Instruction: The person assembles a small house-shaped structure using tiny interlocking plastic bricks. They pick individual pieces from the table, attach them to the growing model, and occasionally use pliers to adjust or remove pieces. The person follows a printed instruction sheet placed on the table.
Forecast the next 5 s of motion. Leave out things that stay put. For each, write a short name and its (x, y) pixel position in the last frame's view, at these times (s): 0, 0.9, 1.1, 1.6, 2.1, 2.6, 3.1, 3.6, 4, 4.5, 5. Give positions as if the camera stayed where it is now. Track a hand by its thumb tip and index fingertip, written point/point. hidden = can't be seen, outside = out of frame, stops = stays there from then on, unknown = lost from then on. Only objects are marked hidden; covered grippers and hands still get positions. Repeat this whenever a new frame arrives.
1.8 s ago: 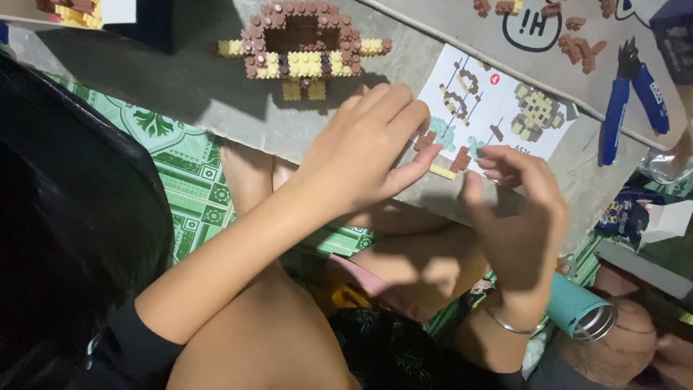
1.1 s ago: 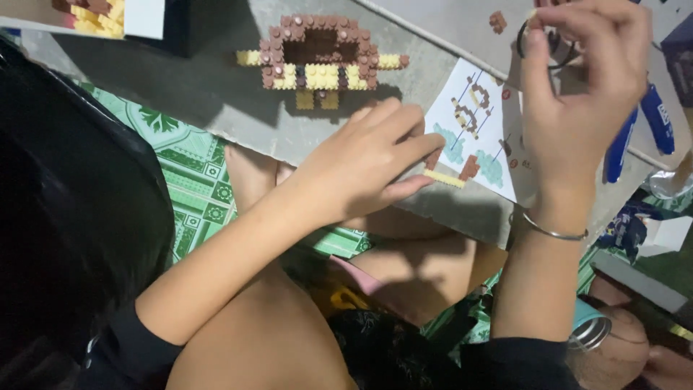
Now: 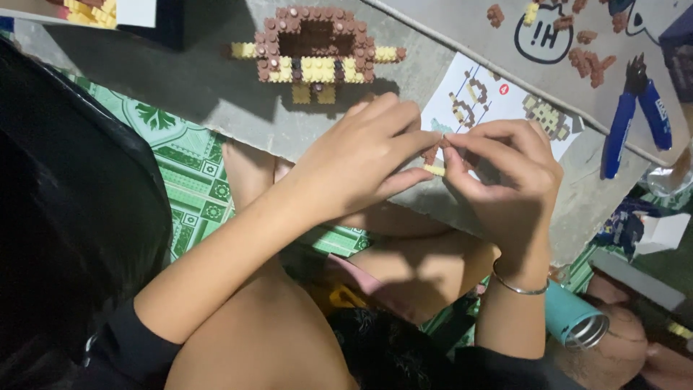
brown brick ring section with yellow strip: (435, 164) (434, 163) (439, 164) (450, 168) (445, 168) (445, 162) (442, 161) (445, 165) (446, 157) (453, 161) (455, 184)
small brown brick: hidden hidden hidden hidden hidden hidden hidden hidden (508, 133) (500, 144) (497, 160)
left hand: (422, 176)/(438, 137) (427, 173)/(440, 135) (424, 174)/(436, 138) (423, 186)/(435, 137) (417, 175)/(438, 133) (415, 166)/(447, 119) (407, 163)/(444, 118) (425, 175)/(445, 143) (414, 180)/(446, 164) (415, 196)/(434, 181) (415, 200)/(432, 184)
right hand: (453, 153)/(456, 135) (452, 151)/(451, 143) (458, 166)/(455, 141) (477, 169)/(486, 133) (583, 99)/(609, 69) (585, 73)/(620, 52) (579, 70)/(589, 67) (532, 112)/(537, 115) (512, 146)/(514, 124) (500, 155)/(512, 136) (491, 168)/(506, 155)

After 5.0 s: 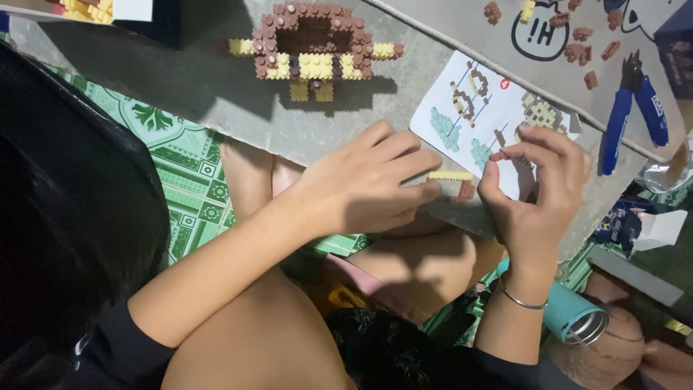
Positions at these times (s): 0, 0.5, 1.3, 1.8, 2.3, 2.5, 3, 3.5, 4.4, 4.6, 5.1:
brown brick ring section with yellow strip: (454, 182) (459, 164) (453, 142) (453, 141) (454, 141) (454, 141) (455, 141) (454, 143) (437, 157) (435, 159) (437, 180)
small brown brick: (497, 157) (503, 168) (460, 176) (443, 165) (437, 166) (437, 166) (437, 167) hidden hidden hidden hidden
left hand: (414, 198)/(431, 182) (424, 180)/(435, 160) (425, 173)/(424, 150) (424, 174)/(427, 151) (423, 173)/(426, 150) (423, 175)/(427, 150) (423, 175)/(427, 153) (426, 174)/(427, 156) (419, 202)/(414, 189) (430, 194)/(420, 187) (427, 161)/(446, 134)
right hand: (491, 165)/(506, 152) (498, 179)/(515, 164) (459, 181)/(470, 174) (444, 168)/(448, 162) (440, 173)/(443, 164) (440, 172)/(443, 165) (441, 173)/(443, 165) (440, 178)/(444, 172) (413, 206)/(438, 175) (424, 201)/(439, 181) (445, 199)/(468, 177)

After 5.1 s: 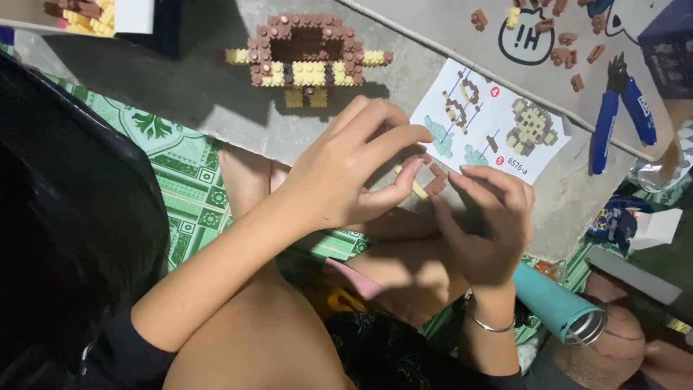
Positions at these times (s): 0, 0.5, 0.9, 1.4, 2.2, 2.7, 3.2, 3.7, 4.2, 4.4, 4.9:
brown brick ring section with yellow strip: (423, 180) (433, 177) (448, 170) (460, 158) hidden hidden (442, 151) (437, 150) stops
small brown brick: hidden hidden hidden hidden hidden hidden hidden (478, 125) (461, 129) stops
left hand: (412, 161)/(427, 134) (414, 157)/(436, 127) (433, 184)/(447, 138) (429, 174)/(447, 132) (425, 177)/(435, 103) (435, 157)/(454, 102) (431, 169)/(452, 107) (430, 162)/(448, 107) stops
right hand: (434, 198)/(454, 176) (447, 195)/(462, 177) (462, 184)/(480, 169) (607, 66)/(624, 36) (526, 34)/(541, 6) (522, 35)/outside (495, 132)/(498, 105) (479, 141)/(485, 115) (460, 148)/(470, 121) stops

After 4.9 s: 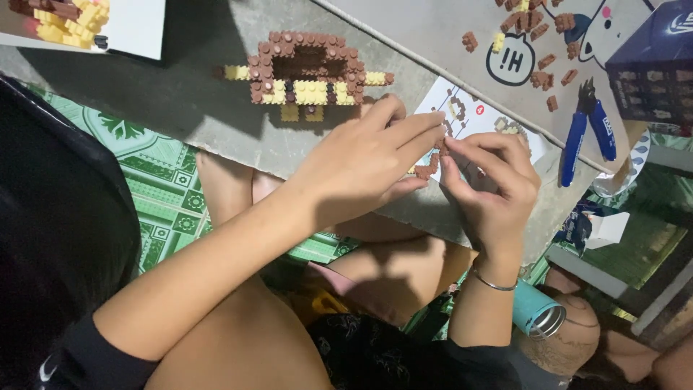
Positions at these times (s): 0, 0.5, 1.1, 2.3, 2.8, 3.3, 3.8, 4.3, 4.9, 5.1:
small brown brick: hidden hidden hidden hidden (527, 20) (451, 159) (438, 163) (435, 163) stops
left hand: (419, 178)/(435, 128) (418, 177)/(437, 126) (417, 178)/(434, 127) (416, 181)/(434, 129) (409, 183)/(427, 139) (408, 185)/(430, 130) (405, 185)/(427, 136) (404, 186)/(427, 135) (403, 186)/(428, 134) (409, 184)/(427, 136)
right hand: (442, 163)/(452, 139) (445, 158)/(448, 145) (444, 163)/(443, 141) (549, 70)/(566, 44) (534, 27)/(539, 19) (451, 170)/(458, 153) (440, 174)/(451, 160) (439, 175)/(445, 163) (440, 172)/(444, 163) (437, 169)/(444, 167)

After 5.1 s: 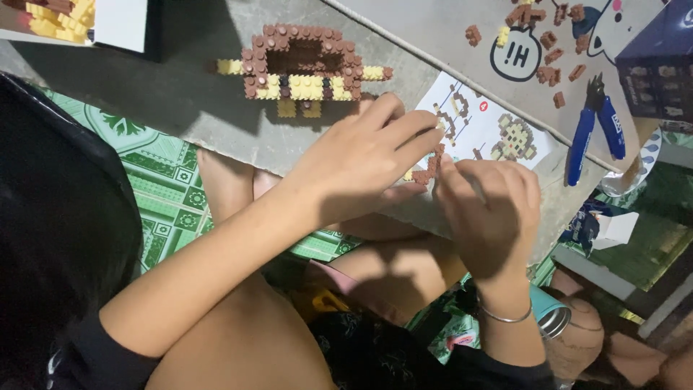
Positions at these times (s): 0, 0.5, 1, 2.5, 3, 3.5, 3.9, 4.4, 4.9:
brown and yellow brick monkey model: (302, 70) (302, 70) (302, 70) (302, 70) (302, 70) (302, 70) (302, 70) (302, 70) (357, 121)
brown brick ring section with yellow strip: (420, 169) (419, 170) (420, 186) (421, 178) (427, 173) (428, 161) (435, 162) (624, 178) (594, 178)
left hand: (413, 181)/(433, 133) (415, 177)/(434, 132) (408, 174)/(417, 158) (395, 193)/(419, 151) (417, 193)/(424, 148) (414, 178)/(428, 130) (412, 185)/(433, 137) (390, 137)/(328, 76) (375, 141)/(359, 86)
right hand: (442, 167)/(450, 165) (437, 167)/(443, 154) (436, 182)/(440, 164) (514, 155)/(506, 152) (442, 190)/(467, 151) (505, 172)/(503, 162) (441, 186)/(456, 171) (617, 207)/(603, 215) (593, 216)/(583, 218)

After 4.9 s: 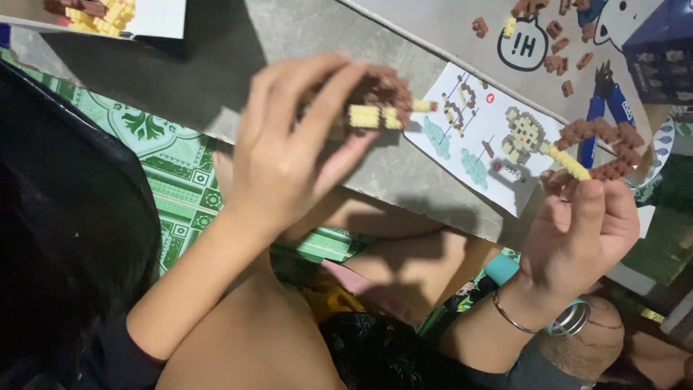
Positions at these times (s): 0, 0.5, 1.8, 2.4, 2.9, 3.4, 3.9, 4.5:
brown and yellow brick monkey model: (357, 100) (378, 114) (369, 112) (380, 100) (383, 93) (367, 114) (370, 146) (372, 149)
brown brick ring section with yellow strip: (593, 151) (392, 124) hidden hidden hidden hidden hidden hidden
left hand: (375, 121)/(357, 64) (377, 152)/(356, 68) (366, 146)/(361, 92) (358, 135)/(375, 109) (359, 116)/(369, 99) (351, 144)/(333, 80) (357, 188)/(370, 141) (359, 186)/(370, 147)
right hand: (595, 187)/(585, 191) (423, 152)/(425, 148) (405, 128)/(403, 121) (395, 131)/(402, 117) (391, 123)/(400, 111) (411, 140)/(421, 90) (382, 192)/(412, 146) (380, 186)/(404, 121)

